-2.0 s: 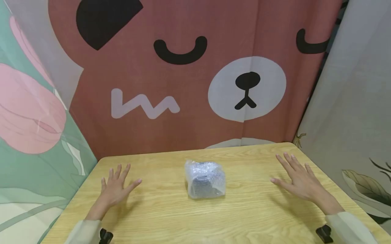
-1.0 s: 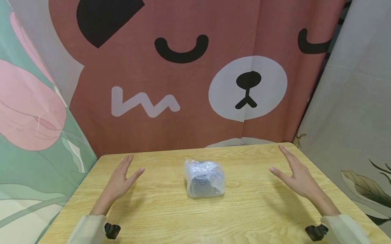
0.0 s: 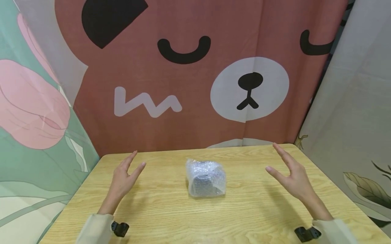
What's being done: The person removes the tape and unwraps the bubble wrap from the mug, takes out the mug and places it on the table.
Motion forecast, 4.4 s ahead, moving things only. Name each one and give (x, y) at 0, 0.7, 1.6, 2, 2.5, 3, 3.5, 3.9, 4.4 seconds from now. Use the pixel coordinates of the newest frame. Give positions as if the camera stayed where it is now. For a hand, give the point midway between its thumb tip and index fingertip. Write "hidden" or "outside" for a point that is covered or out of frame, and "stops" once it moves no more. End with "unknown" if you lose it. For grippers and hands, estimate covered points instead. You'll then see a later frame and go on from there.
left hand: (142, 158) (146, 155) (156, 155) (162, 155) (170, 155) (179, 159) (190, 163) (196, 164) (202, 167)
right hand: (273, 157) (262, 157) (247, 161) (241, 164) (236, 167) (230, 172) (226, 174) (223, 175) (222, 175)

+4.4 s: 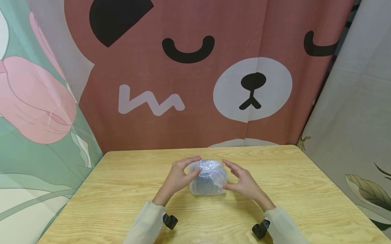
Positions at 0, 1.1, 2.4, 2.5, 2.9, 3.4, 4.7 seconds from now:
left hand: (203, 165) (218, 173) (219, 178) (220, 178) (219, 176) (221, 180) (223, 181)

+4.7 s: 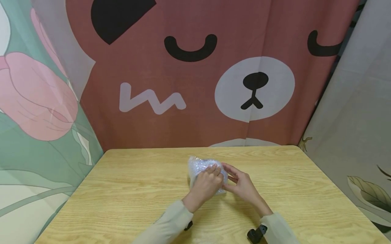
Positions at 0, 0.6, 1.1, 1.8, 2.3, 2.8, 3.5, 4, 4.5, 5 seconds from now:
left hand: (224, 181) (221, 176) (221, 171) (221, 181) (223, 180) (222, 177) (221, 174) (220, 172) stops

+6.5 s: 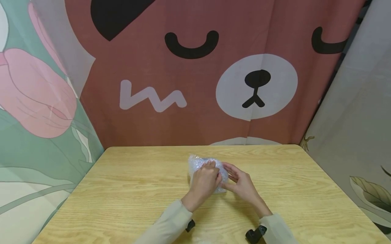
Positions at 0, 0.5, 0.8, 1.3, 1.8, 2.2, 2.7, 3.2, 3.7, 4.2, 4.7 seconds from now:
left hand: (219, 175) (219, 171) (219, 169) (217, 165) (213, 162) (207, 159) (199, 155) (188, 155) (178, 155) (167, 158) (162, 158)

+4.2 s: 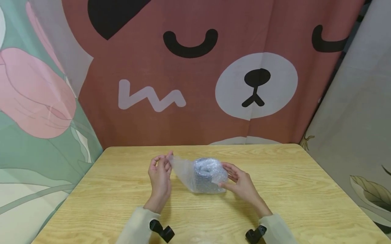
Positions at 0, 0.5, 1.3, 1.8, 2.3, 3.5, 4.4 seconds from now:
left hand: (166, 158) (161, 158) (153, 163) (150, 164) (148, 166) (143, 158) (172, 153)

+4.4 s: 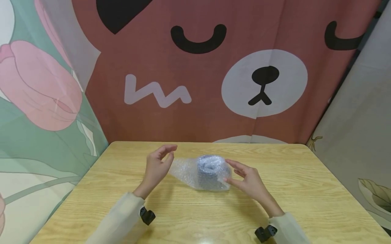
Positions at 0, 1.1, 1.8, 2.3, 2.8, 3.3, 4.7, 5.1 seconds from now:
left hand: (176, 149) (198, 162) (201, 162) stops
right hand: (227, 170) (223, 175) (223, 175) (223, 176) (223, 176) (223, 176) (223, 163) (221, 163)

